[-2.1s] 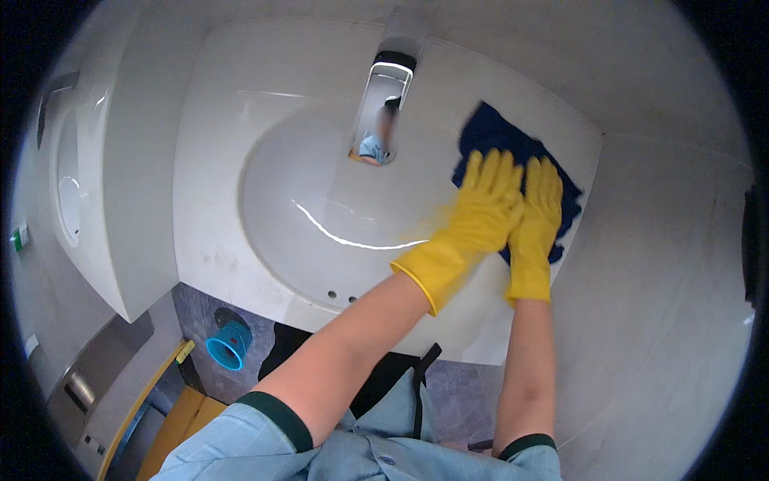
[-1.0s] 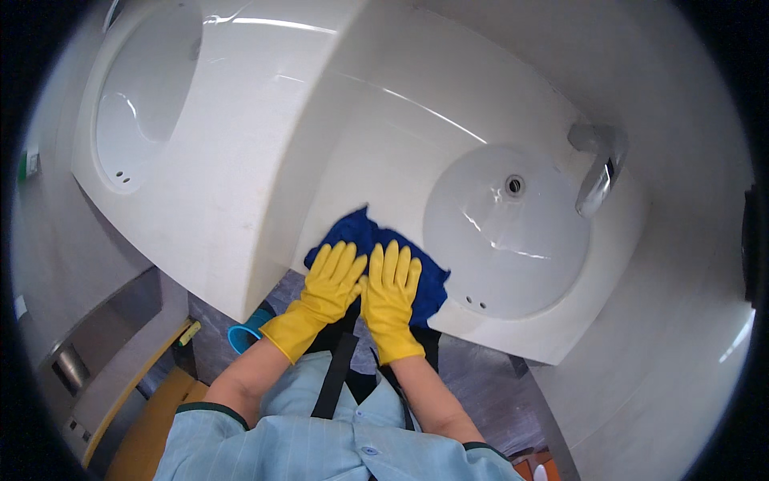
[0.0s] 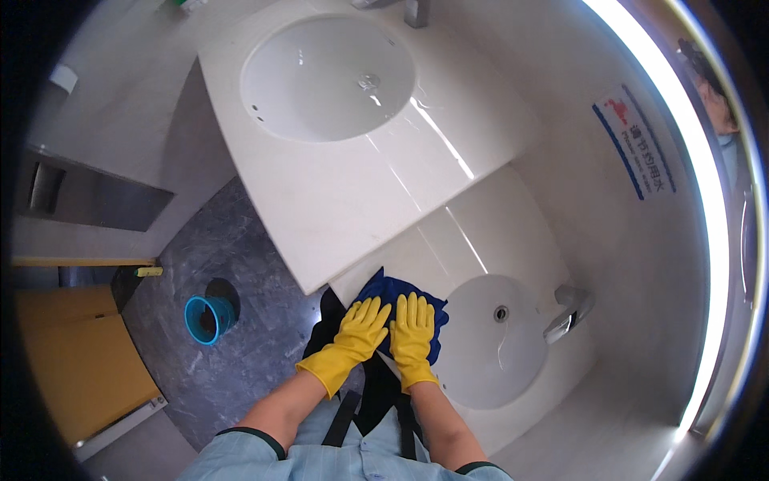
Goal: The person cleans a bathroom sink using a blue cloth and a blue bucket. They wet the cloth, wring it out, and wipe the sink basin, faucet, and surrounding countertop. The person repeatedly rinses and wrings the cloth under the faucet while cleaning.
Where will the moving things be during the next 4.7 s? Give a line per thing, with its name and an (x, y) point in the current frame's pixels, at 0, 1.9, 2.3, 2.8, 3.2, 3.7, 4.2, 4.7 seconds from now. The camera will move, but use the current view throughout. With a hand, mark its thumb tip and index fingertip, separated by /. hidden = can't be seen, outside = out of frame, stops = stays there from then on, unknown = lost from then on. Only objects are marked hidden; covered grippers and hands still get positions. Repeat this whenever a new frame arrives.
blue cloth: (399, 303) (392, 174) (357, 178) (262, 115) (251, 58) (282, 15) (282, 8) (297, 18)
left hand: (383, 327)/(383, 301) (377, 197)/(381, 152) (330, 206)/(331, 164) (237, 126)/(235, 110) (226, 73)/(222, 61) (266, 29)/(259, 19) (277, 9)/outside (298, 14)/outside
right hand: (393, 321)/(402, 295) (391, 185)/(415, 156) (341, 205)/(358, 169) (224, 129)/(229, 104) (218, 67)/(222, 50) (266, 15)/(268, 3) (279, 3)/outside (297, 12)/(308, 0)

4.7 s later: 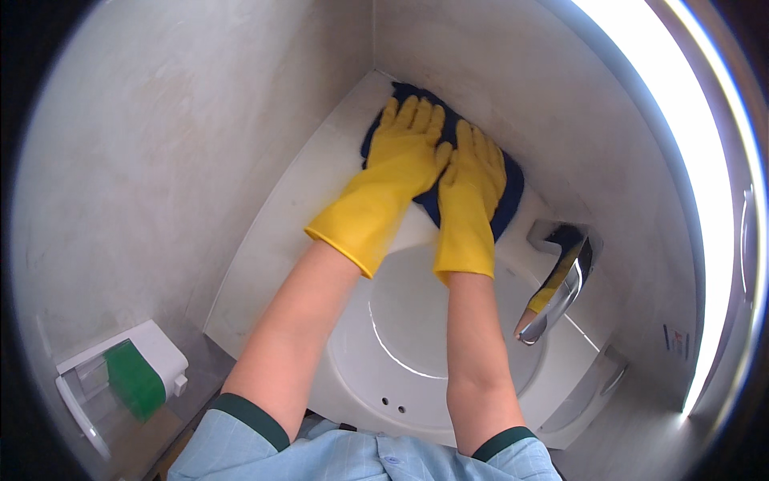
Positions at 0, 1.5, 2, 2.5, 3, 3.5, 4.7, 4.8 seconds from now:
blue cloth: (447, 156) (451, 376) (537, 388) (590, 382) (601, 335) (564, 295) (580, 248) (569, 242)
left hand: (446, 145)/(439, 106) (443, 374)/(449, 356) (540, 377)/(542, 355) (575, 384)/(587, 359) (520, 371)/(527, 350) (500, 365)/(504, 344) (475, 369)/(473, 350) (474, 371)/(471, 351)
right hand: (453, 149)/(467, 125) (486, 360)/(471, 323) (548, 401)/(537, 368) (593, 401)/(594, 381) (602, 339)/(616, 331) (546, 322)/(578, 288) (562, 267)/(585, 245) (552, 261)/(575, 237)

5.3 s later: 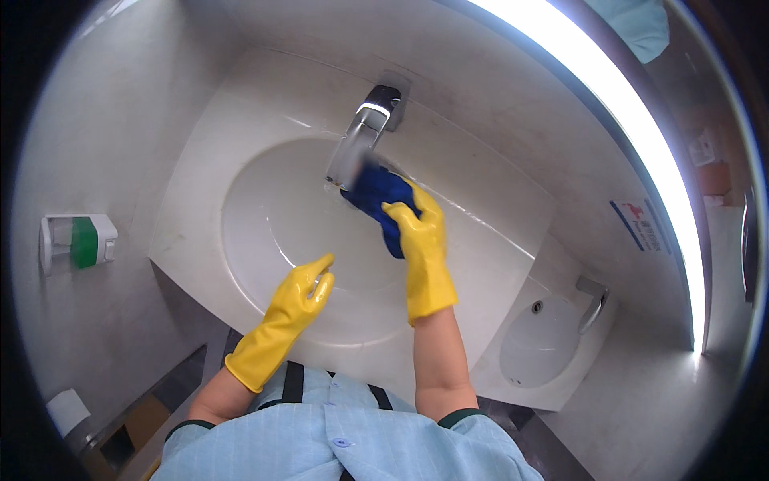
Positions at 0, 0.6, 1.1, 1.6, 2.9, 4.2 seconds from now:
blue cloth: (381, 200) (406, 204) (276, 211) (321, 72) (308, 246) (397, 85)
left hand: (328, 279)/(327, 261) (316, 292)/(317, 273) (267, 217)/(281, 195) (325, 83)/(327, 61) (298, 189)/(333, 193) (397, 83)/(385, 100)
right hand: (391, 205)/(395, 180) (420, 215)/(430, 187) (267, 238)/(281, 199) (313, 249)/(318, 225) (344, 227)/(351, 203) (419, 81)/(424, 78)

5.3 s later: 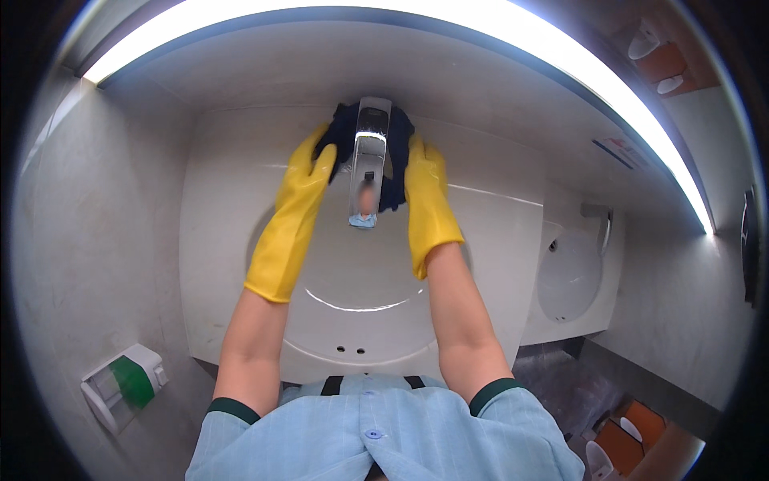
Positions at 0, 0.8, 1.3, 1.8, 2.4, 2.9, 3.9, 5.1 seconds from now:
blue cloth: (379, 147) (467, 186) (362, 222) (360, 239) (355, 239) (325, 265) (354, 236) (304, 270)
left hand: (330, 145)/(325, 128) (332, 261)/(337, 247) (319, 254)/(321, 245) (351, 245)/(329, 213) (344, 225)/(340, 222) (350, 256)/(357, 242) (347, 259)/(337, 226) (269, 257)/(275, 253)
right hand: (412, 141)/(409, 143) (508, 176)/(529, 167) (374, 231)/(378, 206) (375, 250)/(385, 218) (363, 245)/(375, 225) (316, 284)/(313, 272) (371, 257)/(376, 226) (376, 258)/(375, 248)

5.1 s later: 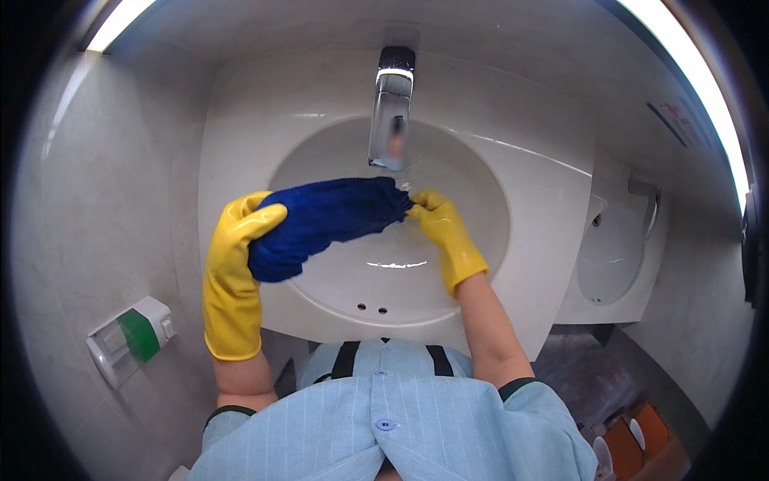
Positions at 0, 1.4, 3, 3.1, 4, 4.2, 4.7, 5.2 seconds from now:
blue cloth: (327, 219) (391, 197) (391, 233) (391, 233) (411, 228) (413, 237) (383, 241) (379, 230)
left hand: (280, 202)/(291, 198) (366, 217)/(355, 182) (359, 236)/(421, 235) (359, 235)/(420, 237) (387, 253)/(385, 238) (386, 251)/(386, 231) (365, 210)/(403, 231) (347, 209)/(362, 201)
right hand: (409, 211)/(409, 200) (416, 215)/(431, 180) (441, 192)/(377, 174) (435, 192)/(382, 177) (418, 196)/(405, 203) (405, 212)/(404, 211) (380, 304)/(376, 297) (390, 231)/(393, 226)

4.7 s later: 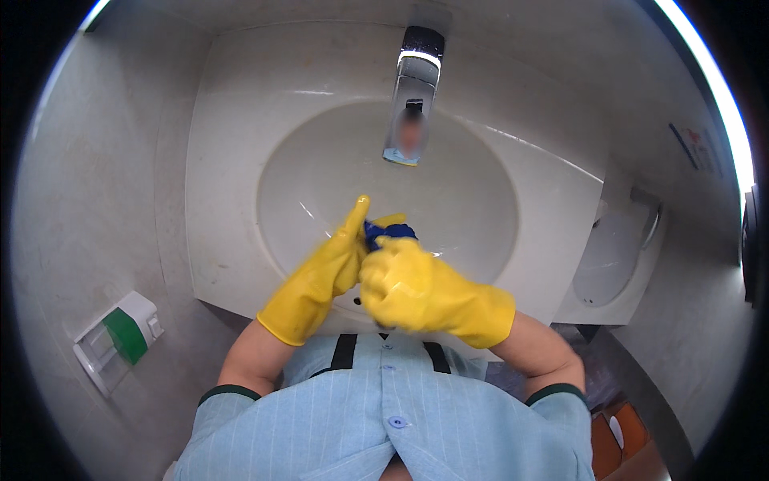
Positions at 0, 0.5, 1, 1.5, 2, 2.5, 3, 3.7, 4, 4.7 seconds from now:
blue cloth: (387, 236) (386, 228) (420, 250) (376, 260) (357, 253) (355, 249) (381, 242) (489, 285) (519, 296) (590, 270)
left hand: (368, 201)/(406, 224) (350, 201)/(366, 192) (419, 283)/(432, 277) (402, 343)/(409, 333) (413, 319)/(415, 317) (418, 298)/(422, 294) (416, 303)/(424, 299) (456, 262)/(458, 239) (475, 260)/(487, 231) (587, 216)/(588, 200)
right hand: (382, 305)/(379, 299) (401, 233)/(406, 229) (408, 211)/(409, 221) (350, 233)/(357, 244) (348, 234)/(353, 243) (346, 231)/(353, 235) (359, 218)/(359, 218) (515, 306)/(528, 286) (559, 335)/(561, 330) (598, 328)/(595, 328)

